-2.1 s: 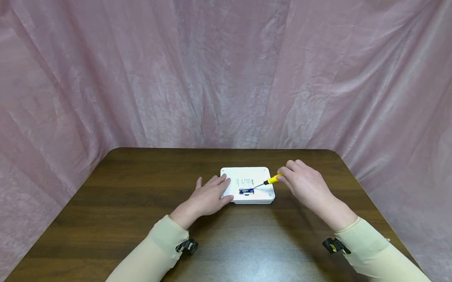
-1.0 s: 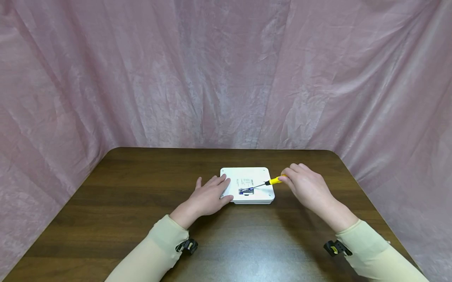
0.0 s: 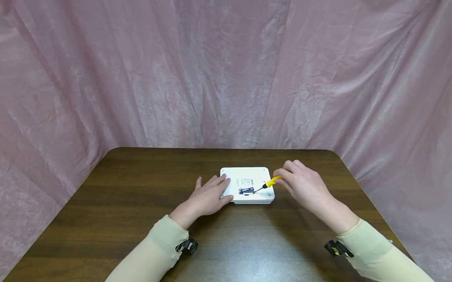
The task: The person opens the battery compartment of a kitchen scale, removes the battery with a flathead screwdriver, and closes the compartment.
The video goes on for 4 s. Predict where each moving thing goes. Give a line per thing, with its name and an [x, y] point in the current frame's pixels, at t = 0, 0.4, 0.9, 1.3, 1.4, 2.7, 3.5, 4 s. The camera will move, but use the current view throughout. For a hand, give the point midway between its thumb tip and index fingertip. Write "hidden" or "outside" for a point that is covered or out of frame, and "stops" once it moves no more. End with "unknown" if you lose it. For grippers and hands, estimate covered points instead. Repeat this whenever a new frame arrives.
yellow-handled flathead screwdriver: [270, 183] [268, 183] [268, 184] [269, 186] [269, 187] [271, 188] [286, 180] [309, 172]
right hand: [272, 180] [270, 180] [271, 180] [274, 183] [274, 184] [276, 186] [291, 181] [311, 173]

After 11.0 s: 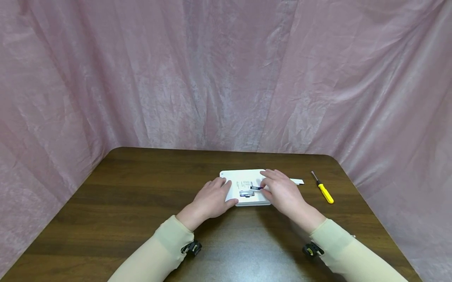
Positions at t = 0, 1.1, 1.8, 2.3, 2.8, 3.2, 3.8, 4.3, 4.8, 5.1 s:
small blue battery: hidden [298, 185] [303, 194] stops

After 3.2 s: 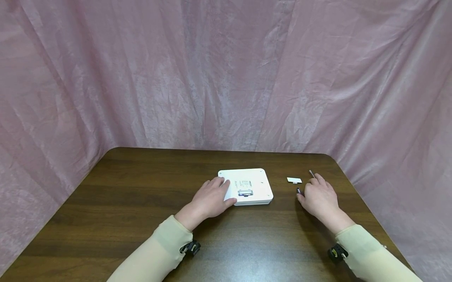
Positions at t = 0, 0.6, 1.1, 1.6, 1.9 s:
right hand: [301, 194] [281, 180] [257, 188] [249, 196] [248, 196]

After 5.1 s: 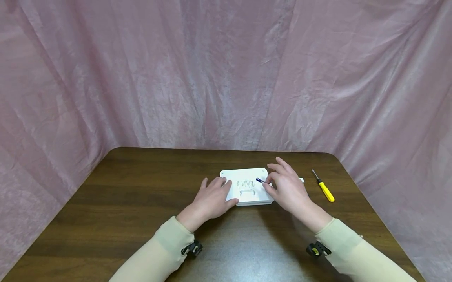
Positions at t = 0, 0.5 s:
small blue battery: [261, 181] [278, 178]
right hand: [265, 186] [279, 184]

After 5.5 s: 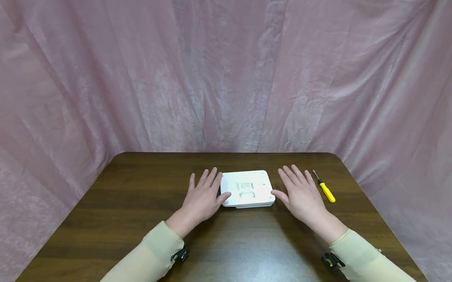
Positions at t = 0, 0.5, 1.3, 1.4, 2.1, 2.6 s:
right hand: [274, 180] [271, 182] [287, 178] [289, 178] [293, 185] [293, 186]

